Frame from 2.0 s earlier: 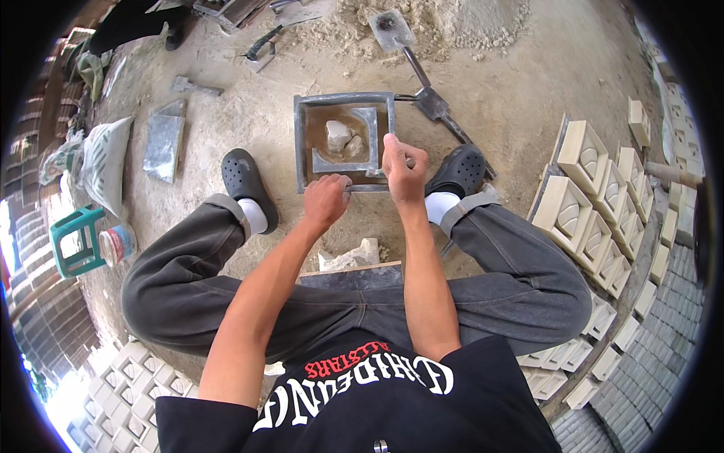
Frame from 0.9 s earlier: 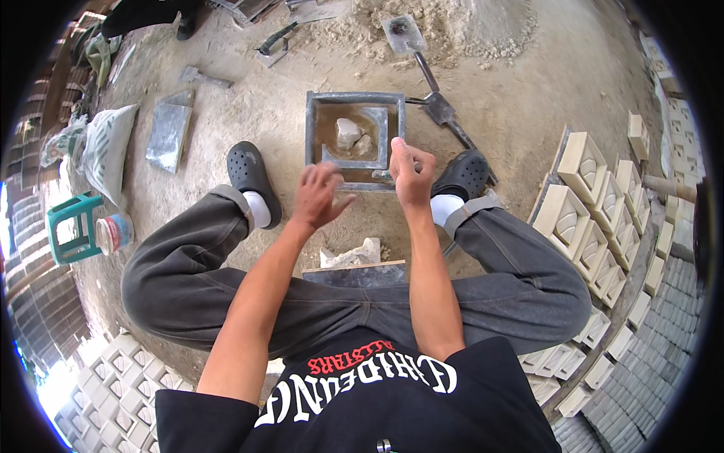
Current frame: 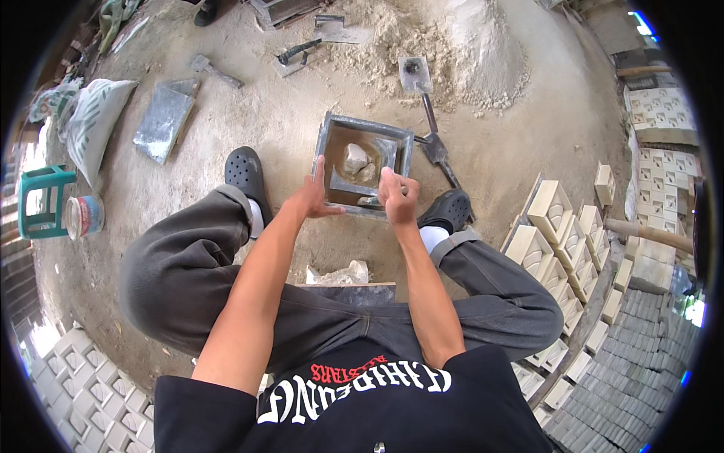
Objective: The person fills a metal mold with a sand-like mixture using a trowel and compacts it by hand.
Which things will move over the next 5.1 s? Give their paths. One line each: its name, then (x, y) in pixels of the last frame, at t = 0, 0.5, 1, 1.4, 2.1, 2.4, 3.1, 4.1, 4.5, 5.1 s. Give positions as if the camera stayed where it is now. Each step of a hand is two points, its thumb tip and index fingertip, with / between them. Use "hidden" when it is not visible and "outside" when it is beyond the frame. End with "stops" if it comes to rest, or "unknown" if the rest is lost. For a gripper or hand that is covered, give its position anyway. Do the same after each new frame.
small hand tamper with handle: (378, 200) (393, 202) (390, 208) (387, 202) (390, 204) (390, 204) (394, 203) (395, 204) (390, 209) (395, 201)
right hand: (390, 170)/(392, 198) (412, 179)/(411, 210) (413, 186)/(411, 216) (405, 180)/(406, 207) (405, 188)/(404, 212) (410, 186)/(407, 211) (415, 178)/(410, 205) (422, 179)/(412, 208) (417, 184)/(410, 210) (425, 177)/(419, 207)

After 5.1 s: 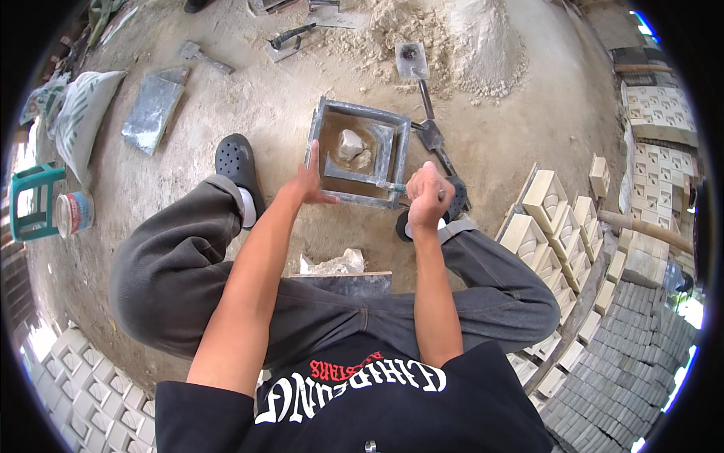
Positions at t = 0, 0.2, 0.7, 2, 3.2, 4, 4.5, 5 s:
small hand tamper with handle: (399, 188) (397, 191) (394, 191) (374, 187) (357, 186) (355, 175) (355, 195) (343, 188)
right hand: (431, 164)/(424, 195) (427, 161)/(422, 188) (423, 170)/(416, 197) (383, 166)/(382, 192) (372, 153)/(373, 184) (365, 143)/(365, 174) (360, 171)/(361, 197) (349, 175)/(350, 194)

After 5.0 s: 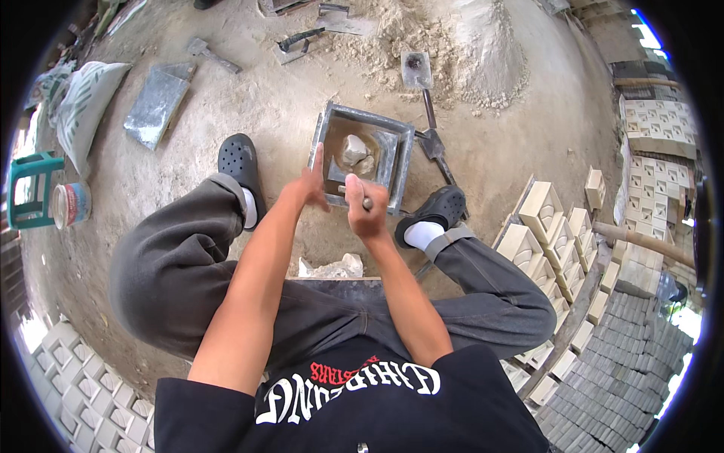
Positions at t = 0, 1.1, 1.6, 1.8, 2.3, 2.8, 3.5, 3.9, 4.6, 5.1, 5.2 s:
small hand tamper with handle: (347, 191) (400, 133) (390, 134) (385, 137) (386, 139) (385, 138) (385, 132) (366, 124) (357, 120) stops
right hand: (354, 179)/(354, 198) (438, 106)/(429, 138) (419, 110)/(414, 135) (408, 113)/(407, 138) (402, 127)/(398, 149) (414, 119)/(412, 142) (408, 108)/(408, 132) (378, 96)/(381, 120) (370, 88)/(379, 111) (370, 90)/(381, 112) (374, 85)/(385, 108)

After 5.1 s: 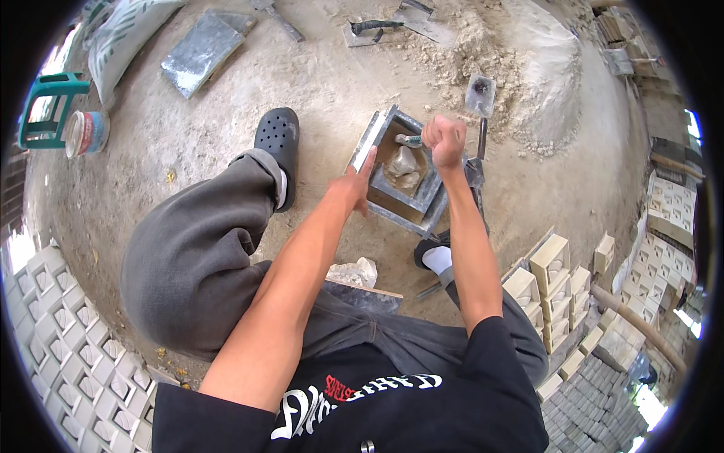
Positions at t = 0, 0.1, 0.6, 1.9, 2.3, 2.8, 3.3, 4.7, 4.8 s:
small hand tamper with handle: (416, 140) (418, 137) hidden (395, 141) (398, 140) (401, 150) (402, 151) (392, 211) (393, 216)
left hand: (361, 215)/(369, 149) (362, 214)/(369, 149) (363, 216)/(370, 149) (365, 216)/(373, 149) (365, 216)/(373, 148) (364, 214)/(371, 147) (362, 209)/(356, 143) (344, 167)/(347, 159) (351, 163)/(349, 160)

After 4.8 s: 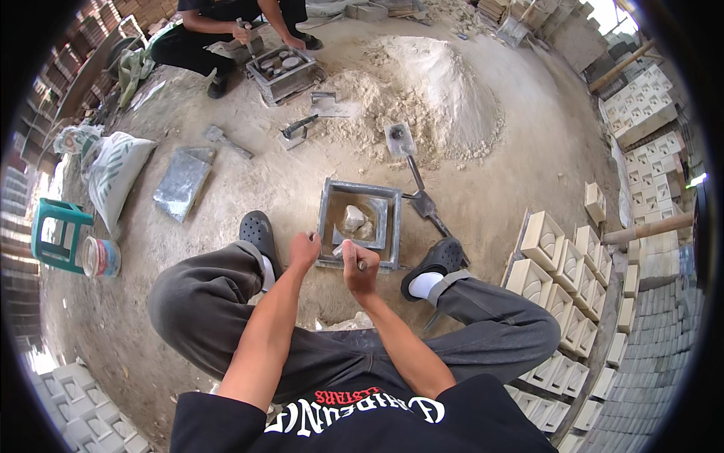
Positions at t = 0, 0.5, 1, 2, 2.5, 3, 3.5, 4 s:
small hand tamper with handle: (342, 250) (348, 256) (355, 260) (344, 257) (335, 259) (348, 253) (366, 254) (360, 254)
right hand: (346, 239)/(347, 259) (357, 239)/(354, 261) (344, 244)/(350, 266) (333, 245)/(342, 264) (322, 246)/(330, 262) (349, 245)/(355, 263) (375, 240)/(377, 263) (362, 245)/(368, 264)

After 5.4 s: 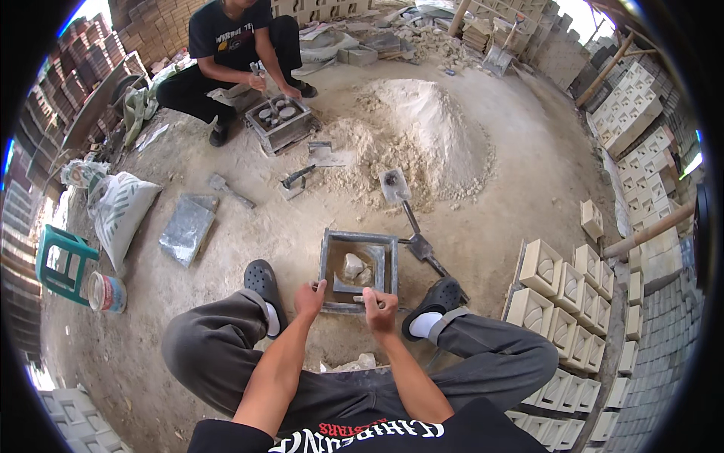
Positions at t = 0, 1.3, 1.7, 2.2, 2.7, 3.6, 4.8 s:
small hand tamper with handle: (363, 299) (383, 298) (379, 298) (364, 301) stops
right hand: (365, 287)/(369, 302) (391, 281)/(392, 299) (386, 280)/(387, 298) (371, 286)/(372, 303) (367, 287)/(368, 302) (356, 285)/(361, 302) (352, 291)/(358, 307)

